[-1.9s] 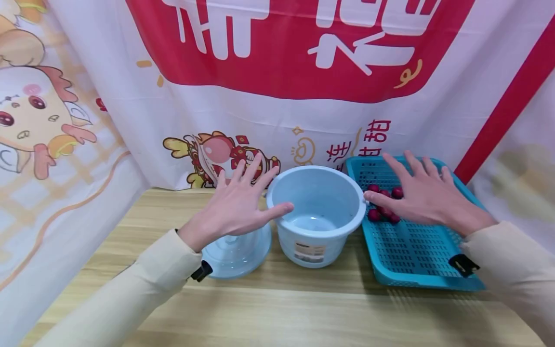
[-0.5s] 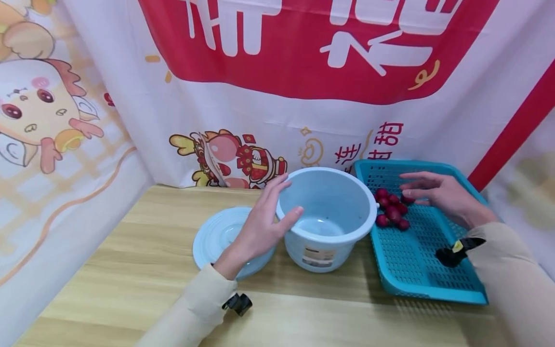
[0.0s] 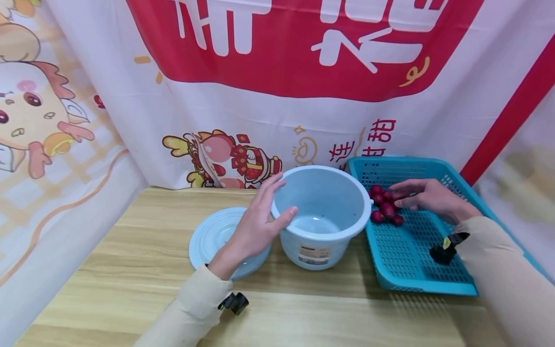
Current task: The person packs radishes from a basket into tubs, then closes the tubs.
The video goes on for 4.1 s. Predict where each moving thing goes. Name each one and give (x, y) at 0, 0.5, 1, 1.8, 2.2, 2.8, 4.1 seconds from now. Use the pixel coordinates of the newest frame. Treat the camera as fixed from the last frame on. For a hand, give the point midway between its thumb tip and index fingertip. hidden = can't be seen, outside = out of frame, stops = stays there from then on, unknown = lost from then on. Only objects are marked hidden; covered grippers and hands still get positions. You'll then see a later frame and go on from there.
red radish: (388, 209) (388, 209) (388, 210) (389, 194) (383, 177) (358, 162) (332, 182)
right hand: (387, 195) (385, 205) (382, 208) (384, 194) (376, 173) (352, 160) (328, 180)

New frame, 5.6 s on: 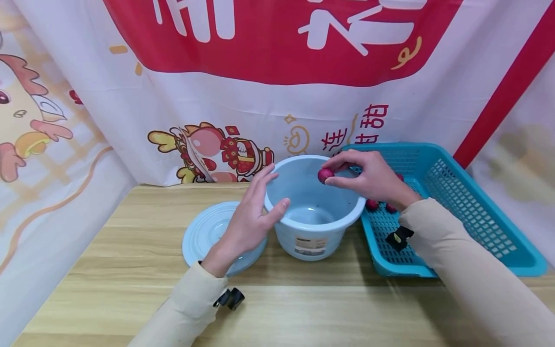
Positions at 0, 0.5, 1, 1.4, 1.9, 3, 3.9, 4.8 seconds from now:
red radish: (325, 175) (325, 175) (314, 193) (305, 207) stops
right hand: (320, 175) (321, 175) (321, 175) (327, 168) (352, 150) (375, 172) (384, 180) (386, 183)

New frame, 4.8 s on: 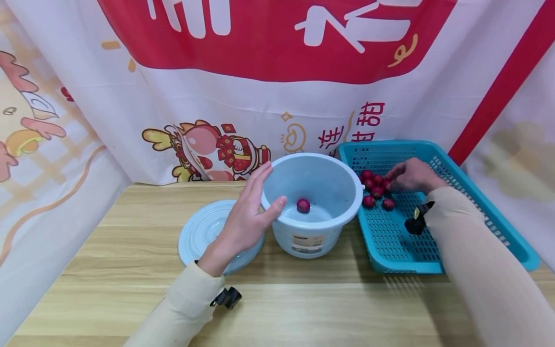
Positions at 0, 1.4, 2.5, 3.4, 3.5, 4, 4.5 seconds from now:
red radish: (388, 184) (357, 150) (336, 158) (328, 167) stops
right hand: (382, 181) (354, 145) (335, 155) (325, 166) stops

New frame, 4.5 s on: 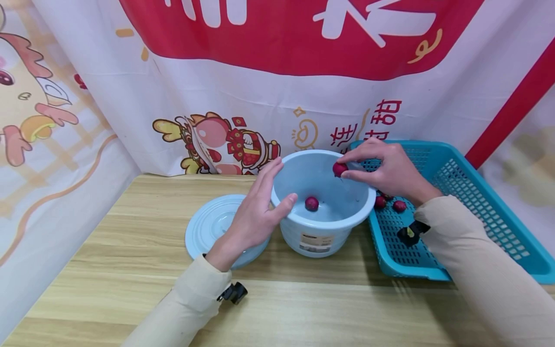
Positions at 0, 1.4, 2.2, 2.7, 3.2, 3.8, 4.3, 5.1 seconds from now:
red radish: (380, 202) (380, 202) (380, 202) (380, 202) (380, 202) (380, 202) (381, 195) (379, 171)
right hand: (337, 168) (340, 166) (374, 154) (377, 176) (374, 191) (371, 199) (371, 193) (373, 171)

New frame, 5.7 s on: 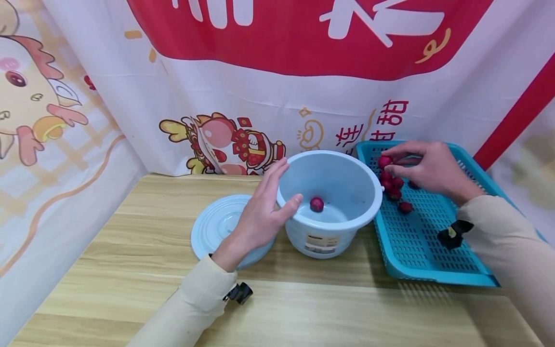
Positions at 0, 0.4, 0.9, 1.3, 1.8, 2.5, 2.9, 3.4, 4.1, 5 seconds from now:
red radish: (385, 162) (377, 151) (362, 150) (348, 161) (340, 171) (340, 172) (340, 172) hidden hidden hidden
right hand: (379, 161) (373, 150) (357, 149) (343, 161) (335, 173) (336, 172) (337, 173) (338, 174) (359, 164) (407, 169)

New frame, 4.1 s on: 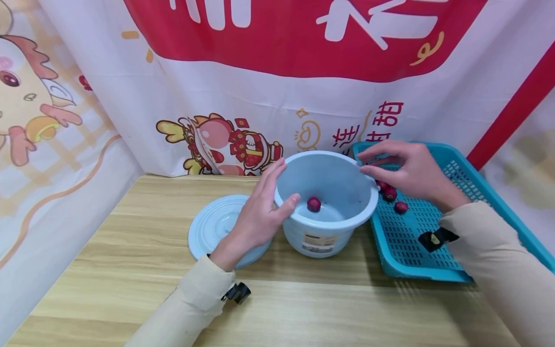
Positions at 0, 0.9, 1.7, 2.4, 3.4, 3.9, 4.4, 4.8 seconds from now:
red radish: (401, 207) (401, 207) (401, 207) (401, 207) (400, 188) (400, 180) (399, 174) (397, 166)
right hand: (356, 164) (402, 169) (394, 196) (395, 205) (393, 187) (395, 178) (395, 171) (391, 164)

